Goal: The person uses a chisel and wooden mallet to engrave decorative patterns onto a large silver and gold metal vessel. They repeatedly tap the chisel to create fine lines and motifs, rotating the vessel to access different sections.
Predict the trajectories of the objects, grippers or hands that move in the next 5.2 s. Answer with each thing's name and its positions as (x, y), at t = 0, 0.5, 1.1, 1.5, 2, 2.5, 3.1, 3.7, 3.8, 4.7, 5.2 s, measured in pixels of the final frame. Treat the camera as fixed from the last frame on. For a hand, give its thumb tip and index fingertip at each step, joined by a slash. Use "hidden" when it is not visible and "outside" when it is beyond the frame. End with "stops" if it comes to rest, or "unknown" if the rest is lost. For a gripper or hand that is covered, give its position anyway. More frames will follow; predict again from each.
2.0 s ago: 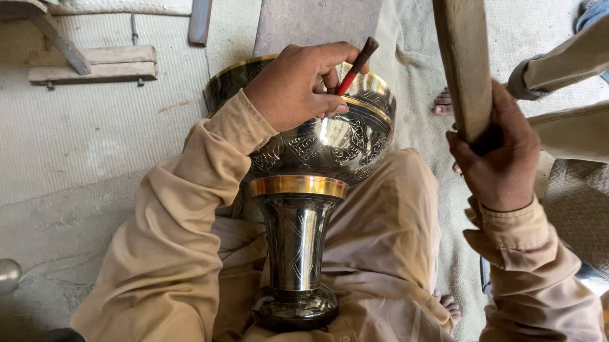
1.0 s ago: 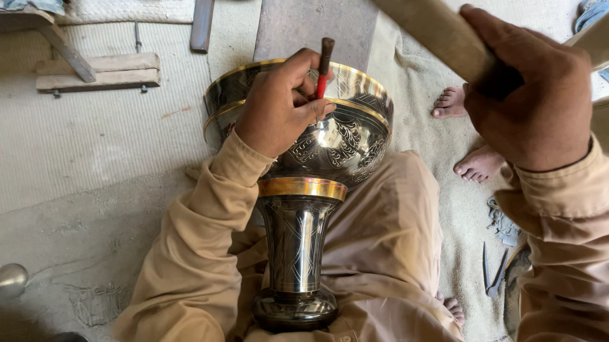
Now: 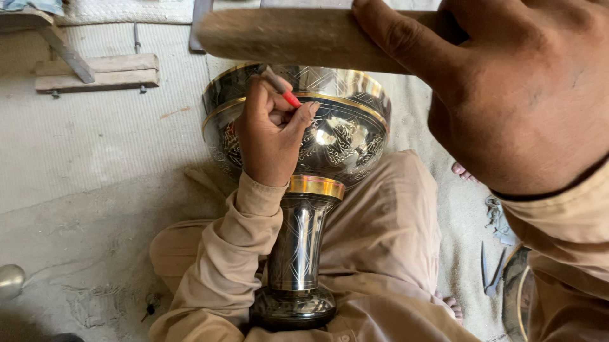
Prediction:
red-banded metal chisel: (284, 90) (308, 68) (371, 87) (386, 79) (386, 91) (385, 98) (310, 63) (311, 63) (318, 62) (371, 110) (365, 90)
flat wooden mallet stick: (366, 41) (406, 22) (461, 105) (423, 142) (467, 131) (463, 137) (417, 143) (451, 63) (451, 31) (442, 139) (427, 140)
left hand: (313, 102)/(290, 91) (333, 95)/(319, 73) (351, 119)/(373, 94) (357, 110)/(385, 83) (353, 118)/(388, 100) (352, 121)/(381, 104) (324, 98)/(314, 61) (325, 100)/(316, 67) (332, 98)/(324, 67) (342, 133)/(370, 121) (343, 124)/(368, 80)
right hand: (451, 48)/(380, 6) (483, 41)/outside (463, 146)/(471, 122) (415, 185)/(439, 147) (439, 169)/(479, 132) (430, 172)/(458, 150) (415, 181)/(438, 139) (480, 79)/(459, 37) (500, 72)/outside (426, 174)/(458, 138) (417, 182)/(447, 144)

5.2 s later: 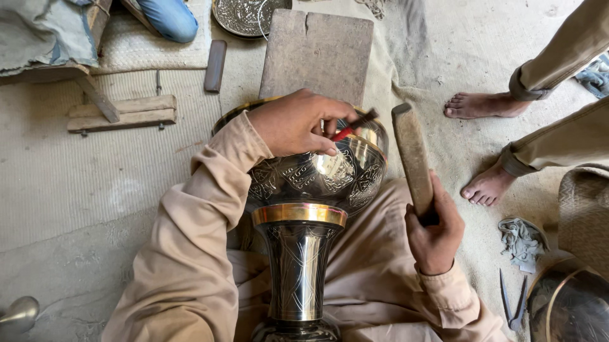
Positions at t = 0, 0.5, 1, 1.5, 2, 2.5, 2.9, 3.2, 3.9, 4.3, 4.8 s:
red-banded metal chisel: (354, 126) (356, 133) (355, 129) (349, 122) (328, 109) (299, 106) (263, 127) (272, 125) (285, 113) (319, 101) (349, 121)
flat wooden mallet stick: (417, 169) (421, 158) (432, 155) (420, 145) (425, 100) (397, 58) (372, 77) (390, 93) (390, 112) (423, 117) (448, 115)
left hand: (336, 156)/(357, 118) (333, 157)/(359, 143) (333, 154)/(360, 132) (331, 151)/(350, 117) (323, 142)/(331, 117) (314, 135)/(307, 120) (295, 136)/(275, 126) (299, 136)/(282, 126) (308, 134)/(292, 108) (325, 135)/(326, 102) (331, 147)/(354, 118)
right hand: (412, 210)/(435, 173) (429, 197)/(443, 163) (423, 196)/(448, 160) (439, 186)/(443, 145) (447, 148)/(454, 100) (422, 65)/(399, 21) (369, 66)/(311, 34) (359, 90)/(321, 55) (429, 116)/(393, 85) (447, 136)/(444, 94) (436, 169)/(468, 126)

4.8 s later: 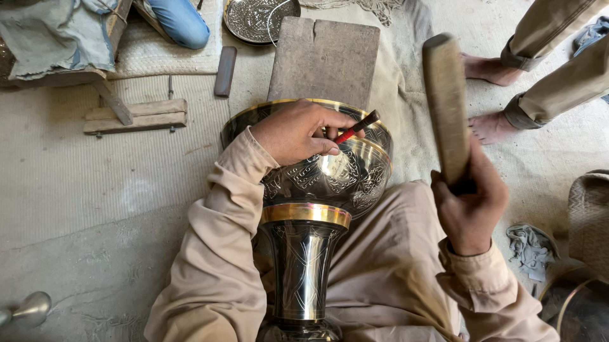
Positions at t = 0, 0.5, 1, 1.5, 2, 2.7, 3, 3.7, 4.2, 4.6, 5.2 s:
red-banded metal chisel: (355, 128) (351, 122) (342, 115) (315, 108) (256, 136) (215, 114) (212, 115) (233, 109) (211, 104) (216, 125) (233, 145)
flat wooden mallet stick: (450, 123) (404, 155) (429, 111) (425, 66) (388, 112) (435, 179) hidden hidden hidden hidden hidden
engraved silver and gold vessel: (305, 197) (305, 197) (305, 197) (305, 197) (305, 197) (307, 200) (305, 200) (315, 202) (309, 197) (326, 200) (323, 217)
left hand: (337, 152)/(360, 125) (337, 150)/(360, 123) (334, 144)/(343, 115) (325, 138)/(320, 122) (278, 144)/(270, 134) (218, 122)/(227, 131) (216, 119)/(225, 128) (235, 115)/(241, 122) (219, 113)/(227, 123) (222, 128)/(230, 135) (236, 152)/(234, 141)
right hand: (439, 175)/(469, 133) (427, 185)/(424, 152) (453, 160)/(459, 116) (469, 97)/(437, 64) (424, 142)/(413, 100) (434, 173)/(438, 161) (364, 115)/(366, 91) (366, 124)/(363, 93) (411, 146)/(391, 150) (417, 134)/(397, 136) (436, 207)/(450, 192)

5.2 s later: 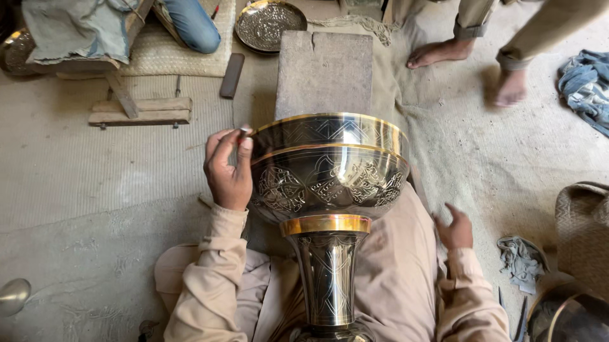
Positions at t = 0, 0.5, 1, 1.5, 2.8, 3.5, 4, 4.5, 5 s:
red-banded metal chisel: (246, 134) (347, 132) (384, 144) (387, 148) (350, 129) (325, 136) (307, 159) (323, 142) (388, 160)
flat wooden mallet stick: hidden hidden (468, 184) (481, 172) (446, 121) (402, 101) (381, 140) (395, 117) (469, 193)
left hand: (249, 140)/(248, 130) (350, 164)/(353, 133) (365, 170)/(394, 135) (366, 173)/(395, 140) (349, 157)/(352, 124) (343, 157)/(331, 142) (326, 162)/(311, 158) (343, 157)/(331, 144) (367, 178)/(397, 157)
right hand: (430, 214)/(443, 200) (441, 224)/(445, 220) (444, 214)/(459, 192) (457, 211)/(493, 177) (477, 158)/(475, 110) (461, 120)/(418, 75) (401, 152)/(351, 106) (450, 123)/(404, 93) (474, 232)/(491, 196)

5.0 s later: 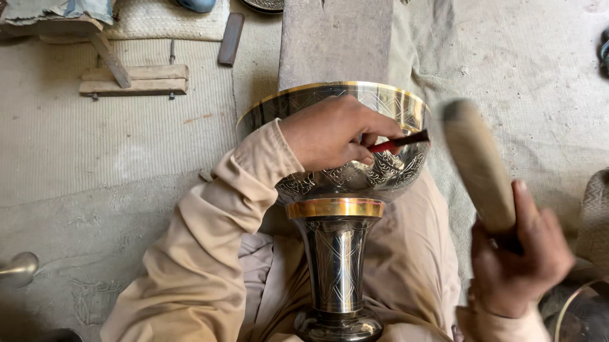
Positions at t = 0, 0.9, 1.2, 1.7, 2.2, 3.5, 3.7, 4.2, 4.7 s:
red-banded metal chisel: (397, 143) (403, 130) (398, 131) (384, 120) (334, 116) (386, 157) (384, 141) (389, 135) (380, 134)
flat wooden mallet stick: (485, 181) (491, 166) (469, 162) (448, 161) (454, 119) (491, 203) (460, 192) (457, 174) (455, 155)
left hand: (373, 163)/(408, 139) (377, 155)/(411, 122) (374, 157)/(406, 127) (370, 142)/(393, 107) (346, 142)/(344, 110) (361, 170)/(388, 152) (365, 162)/(398, 136) (362, 154)/(397, 127) (357, 152)/(390, 125)
right hand: (487, 222)/(511, 185) (477, 204)/(502, 181) (466, 204)/(488, 177) (461, 207)/(476, 169) (477, 159)/(490, 117) (451, 217)/(477, 205) (444, 218)/(477, 196) (463, 207)/(481, 175) (462, 199)/(481, 165)

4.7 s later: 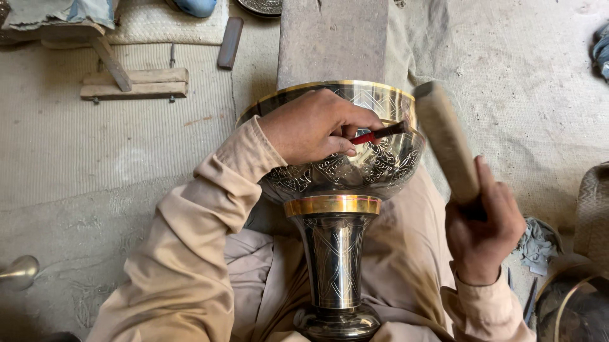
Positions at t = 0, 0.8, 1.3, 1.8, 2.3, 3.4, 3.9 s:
red-banded metal chisel: (378, 134) (322, 111) (307, 116) (327, 111) (374, 112) (388, 121) (377, 112)
flat wooden mallet stick: (454, 155) (427, 70) (359, 70) (420, 106) (465, 119) (463, 154) (477, 113)
left hand: (355, 152)/(388, 125) (337, 137)/(329, 119) (329, 138)/(317, 125) (343, 132)/(329, 95) (363, 141)/(384, 95) (366, 145)/(397, 115) (358, 139)/(379, 105)
right hand: (461, 199)/(480, 164) (474, 93)/(460, 57) (415, 82)/(382, 42) (483, 136)/(461, 93) (485, 172)/(502, 133) (445, 198)/(486, 161) (488, 164)/(504, 131)

